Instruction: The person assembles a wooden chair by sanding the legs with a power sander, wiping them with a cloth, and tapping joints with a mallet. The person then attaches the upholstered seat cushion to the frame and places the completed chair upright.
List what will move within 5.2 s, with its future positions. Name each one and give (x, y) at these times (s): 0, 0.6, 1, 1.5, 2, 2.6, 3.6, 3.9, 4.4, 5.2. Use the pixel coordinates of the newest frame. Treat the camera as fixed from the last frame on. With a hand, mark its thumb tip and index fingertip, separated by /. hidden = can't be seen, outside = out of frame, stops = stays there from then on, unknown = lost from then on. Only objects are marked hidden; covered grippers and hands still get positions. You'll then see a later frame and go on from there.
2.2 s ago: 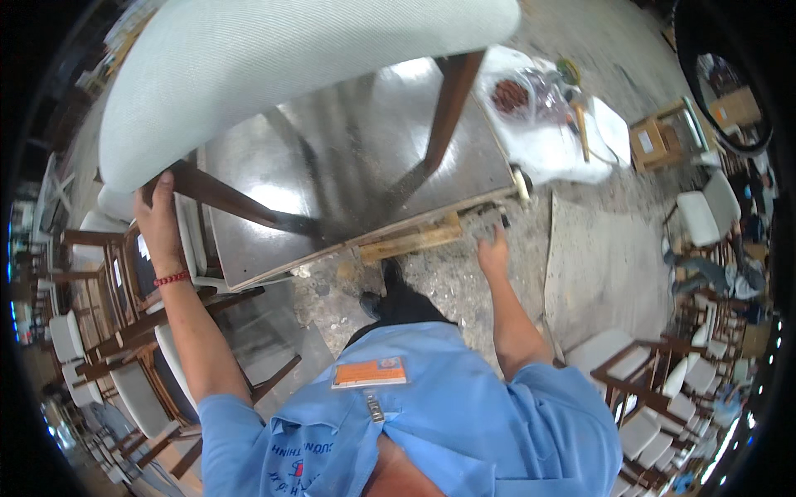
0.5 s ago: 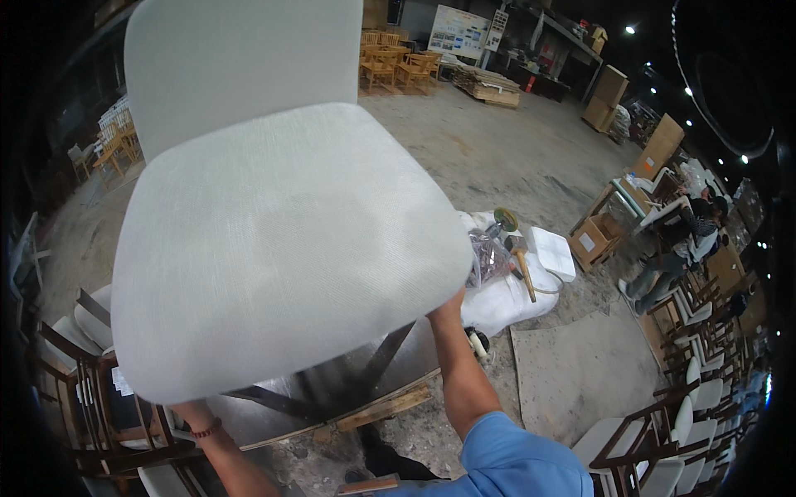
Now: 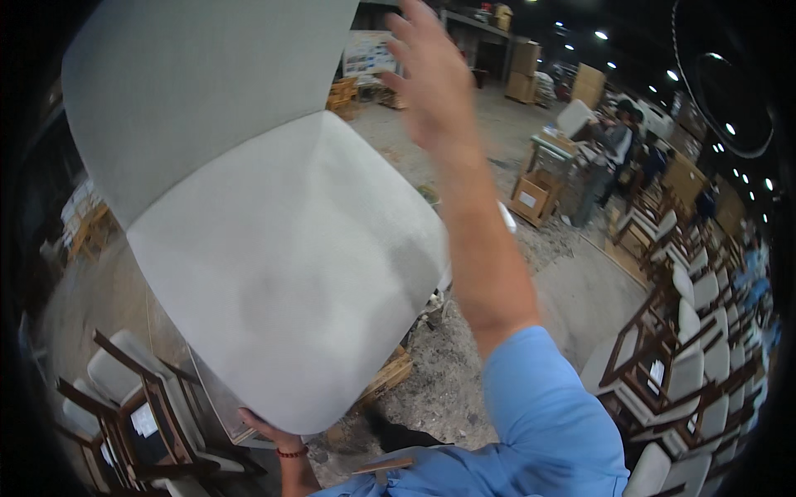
wooden chair with white upholstery: (280, 248) (523, 275) (594, 234) (528, 185) (504, 159) (498, 176) (490, 184) stops
pneumatic disc sander: (424, 203) (424, 203) (424, 203) (424, 203) (424, 203) (424, 203) (424, 203) (420, 202) (429, 189) (526, 128)
left hand: (240, 405)/(251, 385) (161, 261)/(173, 232) (596, 115)/(589, 129) (577, 93)/(582, 102) (523, 150)/(521, 155) (501, 191)/(490, 187) (434, 235)/(429, 239) (439, 234)/(429, 238) (436, 210)/(435, 211) (533, 186)/(529, 174)
right hand: (412, 17)/outside (682, 268)/(666, 228) (655, 292)/(639, 282) (585, 288)/(570, 285) (536, 269)/(534, 277) (529, 232)/(528, 238) (490, 234)/(486, 239) (443, 237)/(440, 241) (447, 221)/(446, 226) (526, 126)/(524, 125)

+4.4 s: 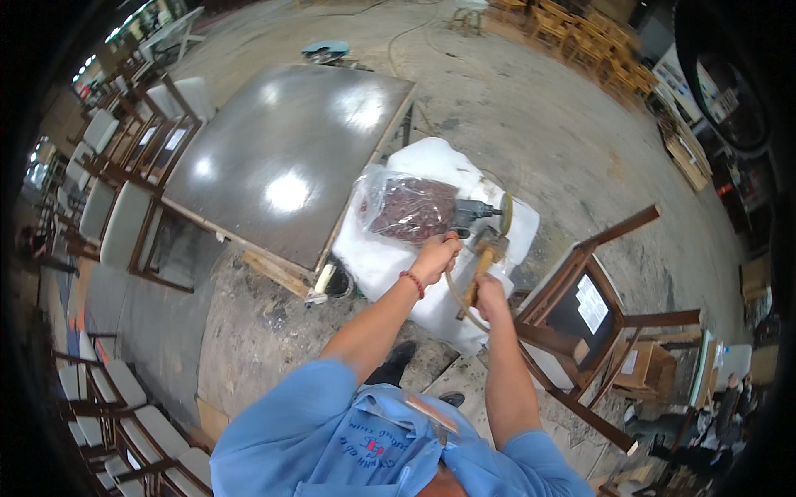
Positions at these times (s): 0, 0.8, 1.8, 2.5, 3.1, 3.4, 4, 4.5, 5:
wooden chair with white upholstery: (578, 311) (578, 311) (590, 338) (593, 334) (591, 335) (588, 335) (591, 331) (589, 330) (583, 328)
pneumatic disc sander: (475, 214) (667, 351) (630, 475) (648, 473) (658, 444) (645, 457) (670, 439) (655, 460) (672, 426)
wooden-handled mallet: (483, 263) (469, 274) stops
left hand: (462, 245)/(459, 244) (548, 413)/(569, 401) (605, 438)/(619, 423) (606, 438)/(617, 425) (609, 435)/(614, 422) (610, 435)/(616, 422) (603, 444)/(611, 428) (600, 451)/(612, 437) (598, 451)/(613, 437)
right hand: (475, 272)/(470, 274) (673, 364)/(687, 344) (609, 484)/(625, 471) (628, 484)/(645, 473) (650, 456)/(664, 438) (642, 467)/(653, 447) (671, 448)/(675, 431) (632, 493)/(645, 469) (668, 439)/(678, 427)

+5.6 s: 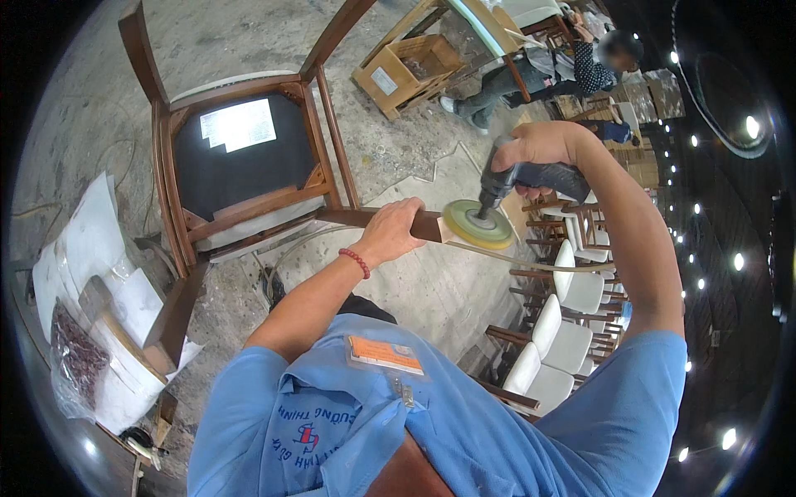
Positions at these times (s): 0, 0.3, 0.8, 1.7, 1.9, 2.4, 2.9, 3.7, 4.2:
pneumatic disc sander: (507, 189) (551, 208) (498, 289) (143, 382) (80, 324) (86, 297) (74, 296) stops
white cloth applicator with dark tip: (142, 450) (142, 450) (142, 450) (142, 450) (141, 444) (145, 449) (197, 419) (480, 192) (482, 204)
left hand: (424, 240)/(421, 211) (432, 237)/(429, 206) (440, 205)/(429, 191) (146, 441)/(143, 441) (153, 440)/(143, 447) (153, 451)/(148, 452) (190, 411)/(189, 398) (156, 304)/(149, 303) (156, 309)/(152, 307)
right hand: (497, 170)/(509, 182) (554, 197)/(549, 197) (525, 279)/(506, 263) (133, 371)/(118, 343) (57, 310)/(68, 275) (71, 292)/(76, 257) (209, 419)/(177, 412) (477, 181)/(475, 183) (486, 196)/(482, 197)

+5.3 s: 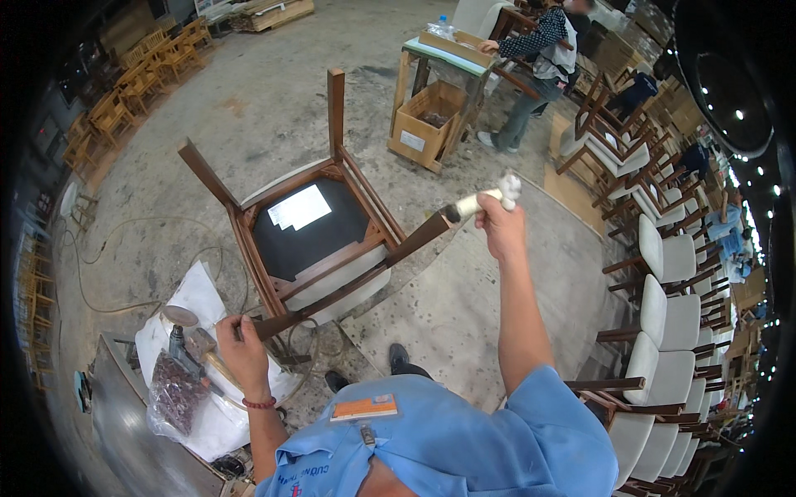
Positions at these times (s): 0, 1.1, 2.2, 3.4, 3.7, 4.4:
white cloth applicator with dark tip: (480, 201) (477, 198) (241, 313) (238, 182) (195, 118) (177, 119)
left hand: (244, 319)/(242, 321) (240, 321)/(238, 323) (279, 317)/(257, 315) (286, 321)/(263, 317) (284, 333)/(262, 326) (282, 332)/(263, 327)
right hand: (480, 197)/(480, 197) (472, 197)/(472, 195) (244, 307)/(244, 294) (245, 175)/(246, 164) (190, 122)/(193, 118) (172, 129)/(180, 122)

